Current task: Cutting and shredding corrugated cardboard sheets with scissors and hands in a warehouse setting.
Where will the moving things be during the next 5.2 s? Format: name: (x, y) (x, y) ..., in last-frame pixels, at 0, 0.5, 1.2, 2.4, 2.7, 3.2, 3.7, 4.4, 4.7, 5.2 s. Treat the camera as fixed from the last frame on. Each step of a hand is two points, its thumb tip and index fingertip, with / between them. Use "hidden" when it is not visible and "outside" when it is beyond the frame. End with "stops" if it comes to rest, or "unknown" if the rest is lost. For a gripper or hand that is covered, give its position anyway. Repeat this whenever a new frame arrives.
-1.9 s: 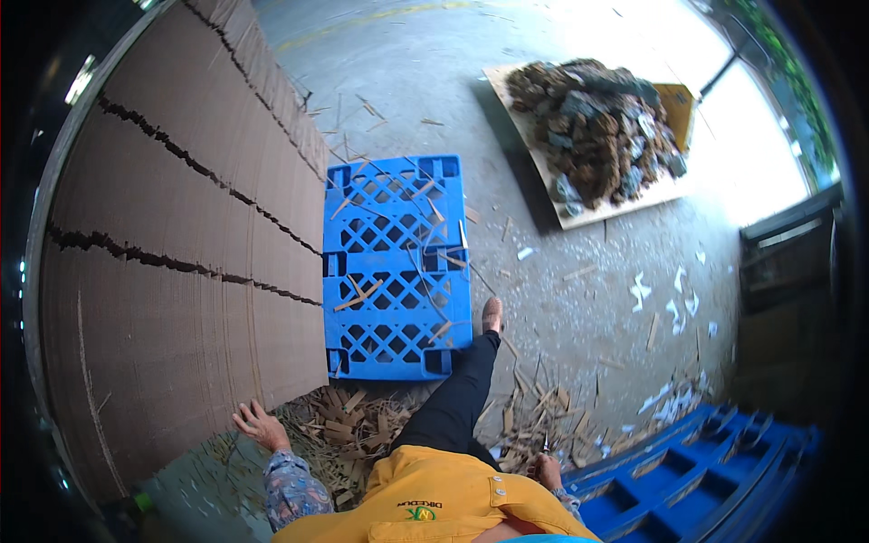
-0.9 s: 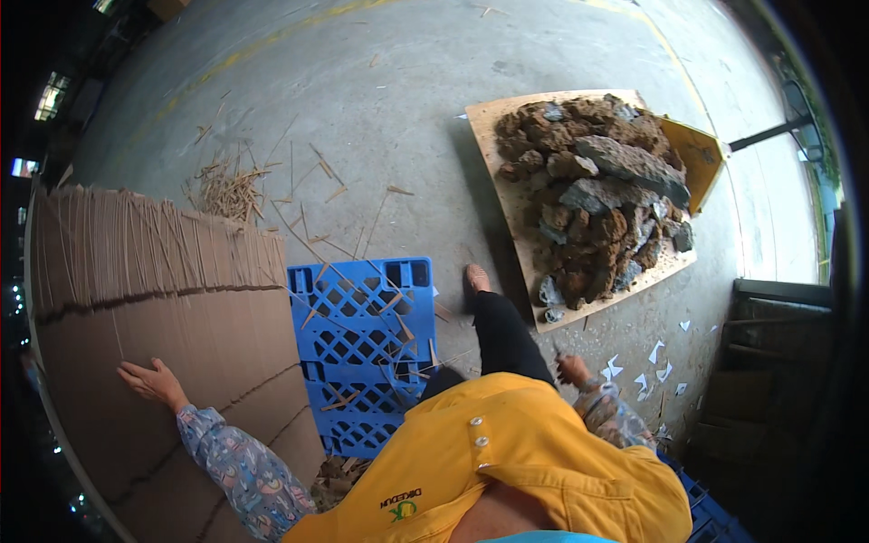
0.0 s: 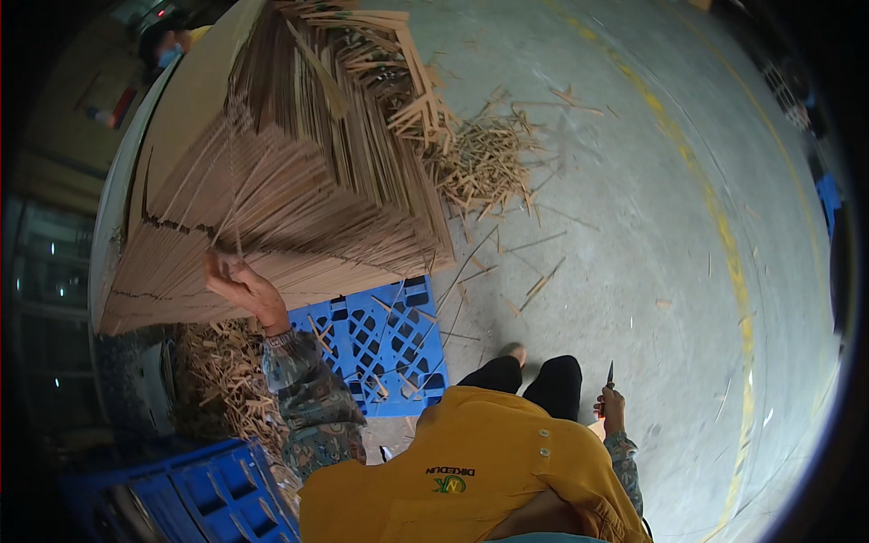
orange-handled needle-nose pliers: (608, 386) (665, 248) outside outside outside (211, 19) (210, 13) (209, 4) stops
bundle of cardboard edge strips: (360, 68) (360, 68) (360, 68) (368, 66) (361, 61) (339, 71) (517, 145) hidden hidden hidden
left hand: (244, 253)/(214, 250) (419, 142)/(375, 140) (338, 101)/(289, 115) (340, 22)/(327, 39) (343, 33)/(329, 43) (344, 58)/(323, 81) (522, 118)/(507, 130) (411, 145)/(377, 180) (367, 160)/(347, 205) (372, 173)/(364, 218)
right hand: (605, 388)/(600, 394) (662, 250)/(666, 256) outside (377, 43)/(374, 59) outside/(363, 2) (218, 13)/(211, 13) (227, 2)/(225, 5) (218, 1)/(219, 3) (218, 5)/(213, 9) (217, 2)/(209, 6)

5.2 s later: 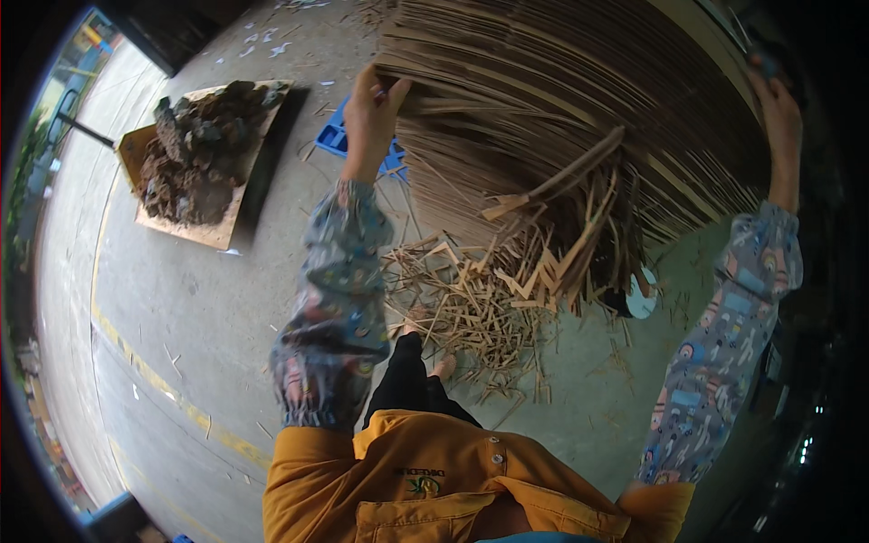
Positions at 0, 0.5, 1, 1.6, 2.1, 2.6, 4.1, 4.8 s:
orange-handled needle-nose pliers: (758, 60) (757, 64) (754, 55) (799, 131) hidden hidden (481, 229) (472, 165)
bundle of cardboard edge strips: (563, 190) (563, 190) (580, 212) hidden hidden hidden hidden hidden
left hand: (415, 84)/(385, 64) (622, 216)/(555, 163) (579, 227)/(574, 211) (398, 166)/(385, 116) (432, 114)/(410, 75) (438, 101)/(415, 76) (407, 116)/(401, 101) (392, 98)/(394, 79)
right hand: (752, 69)/(760, 77) (751, 73)/(756, 81) (749, 70)/(754, 74) (793, 142)/(794, 154) (804, 183)/(802, 190) (805, 192)/(806, 194) (485, 234)/(477, 238) (478, 180)/(470, 184)

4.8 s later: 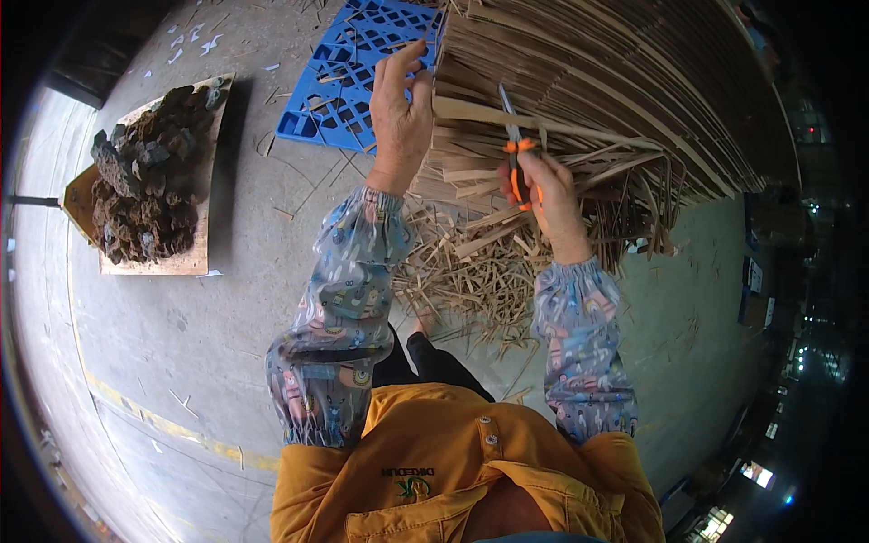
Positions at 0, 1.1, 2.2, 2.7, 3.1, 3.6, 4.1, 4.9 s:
orange-handled needle-nose pliers: (517, 149) (499, 320) (521, 340) (527, 345) (679, 243) (620, 270) (542, 302) (507, 380)
bundle of cardboard edge strips: (570, 170) (570, 170) (570, 170) (549, 193) (577, 187) (549, 180) (555, 202) hidden
left hand: (423, 77)/(423, 53) (459, 67)/(446, 95) (477, 34)/(475, 6) (470, 214)/(479, 196) (583, 197)/(548, 147) (583, 207)/(553, 163) (563, 207)/(553, 183) (626, 187)/(641, 187)
right hand: (529, 167)/(515, 170) (501, 317)/(496, 335) (521, 338)/(513, 349) (534, 338)/(523, 346) (668, 247)/(665, 250) (523, 251)/(523, 254) (538, 313)/(525, 314) (501, 384)/(500, 387)

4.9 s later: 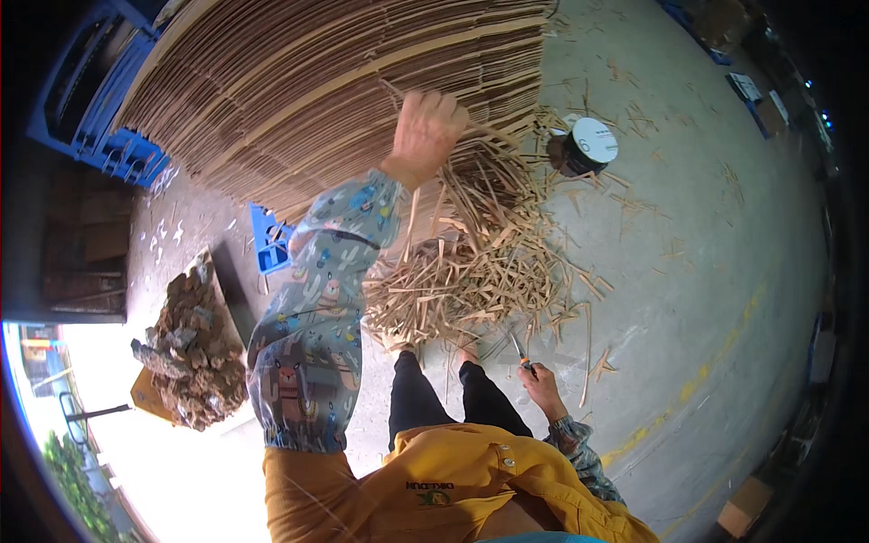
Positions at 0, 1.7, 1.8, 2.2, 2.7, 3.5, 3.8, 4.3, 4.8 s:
orange-handled needle-nose pliers: (525, 362) (380, 248) (372, 249) (333, 242) (444, 288) (345, 238) (371, 232) (410, 252) (407, 279)
left hand: (445, 130)/(457, 116) (350, 243)/(337, 238) (334, 243)/(321, 238) (313, 238)/(307, 225) (333, 215)/(311, 207) (334, 259)/(318, 254) (371, 242)/(347, 237) (363, 236)/(330, 224) (383, 269)/(367, 264)
right hand: (519, 370)/(524, 372) (384, 248)/(394, 261) (376, 248)/(387, 260) (330, 235)/(333, 241) (443, 282)/(449, 297) (347, 238)/(349, 247) (375, 236)/(381, 244) (409, 250)/(414, 261) (405, 282)/(410, 287)

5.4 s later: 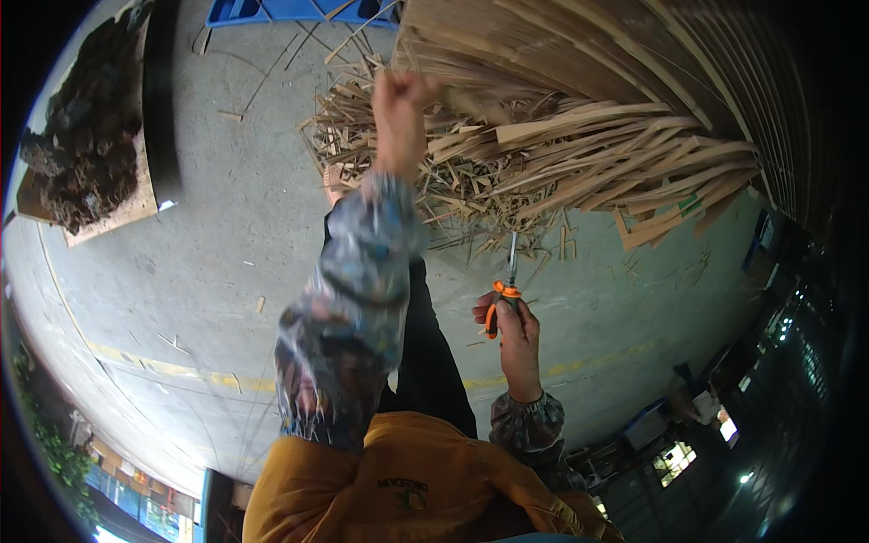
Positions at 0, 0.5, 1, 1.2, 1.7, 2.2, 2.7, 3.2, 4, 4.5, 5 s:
orange-handled needle-nose pliers: (506, 291) (701, 218) (632, 198) (601, 251) (593, 298) (549, 196) (546, 294) (533, 309) (605, 226) (656, 186) (608, 175)
bundle of cardboard edge strips: (618, 156) (618, 156) (611, 123) (595, 122) (502, 267) hidden hidden hidden hidden hidden hidden
bundle of cardboard edge strips: hidden hidden hidden hidden (598, 134) (571, 129) (472, 236) (468, 253) hidden hidden hidden
bundle of cardboard edge strips: hidden hidden hidden hidden hidden hidden hidden hidden (615, 172) (615, 172) (570, 135)
left hand: (432, 87)/(418, 86) (625, 184)/(585, 92) (629, 158)/(594, 111) (609, 158)/(580, 132) (537, 168)/(521, 104) (603, 161)/(558, 104) (502, 252)/(498, 212) (712, 183)/(738, 192) (511, 129)/(495, 82) (512, 105)/(493, 67) (550, 113)/(527, 75)
right hand: (504, 302)/(491, 291) (714, 219)/(702, 204) (627, 210)/(608, 203) (606, 259)/(585, 243) (600, 299)/(581, 290) (560, 170)/(548, 183) (550, 296)/(531, 301) (534, 311)/(521, 311) (609, 232)/(592, 224) (658, 195)/(645, 182) (608, 186)/(603, 169)

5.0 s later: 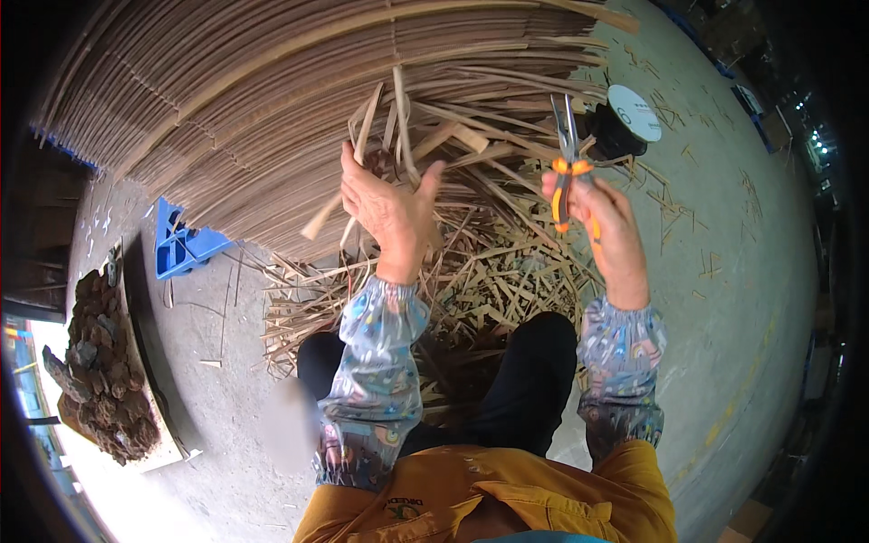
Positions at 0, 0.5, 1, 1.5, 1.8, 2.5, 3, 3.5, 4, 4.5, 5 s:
orange-handled needle-nose pliers: (570, 170) (535, 196) (512, 328) (497, 341) (488, 340) (549, 316) (512, 318) stops
bundle of cardboard edge strips: (387, 143) (379, 148) (431, 160) (396, 312) hidden hidden hidden hidden hidden hidden hidden
bundle of cardboard edge strips: hidden hidden hidden hidden (308, 214) (385, 327) (385, 327) hidden hidden hidden hidden
bundle of cardboard edge strips: hidden hidden hidden hidden hidden hidden (323, 221) (433, 282) (431, 308) hidden hidden
bundle of cardboard edge strips: hidden hidden hidden hidden hidden hidden hidden (302, 193) (305, 185) (347, 225) hidden
left hand: (432, 171)/(350, 150) (401, 180)/(344, 158) (437, 170)/(427, 162) (231, 200)/(182, 202) (327, 237)/(296, 231) (364, 308)/(318, 275) (318, 252)/(286, 238) (419, 314)/(417, 314) (247, 228)/(230, 215) (291, 272)/(295, 264) (316, 267)/(254, 237)
right hand: (583, 182)/(560, 171) (548, 196)/(537, 206) (519, 332)/(506, 336) (504, 341)/(494, 349) (492, 342)/(483, 348) (553, 318)/(538, 317) (517, 319)/(505, 321) (522, 323)/(510, 323) (520, 321)/(507, 322) (517, 321)/(504, 321) (522, 321)/(512, 320)

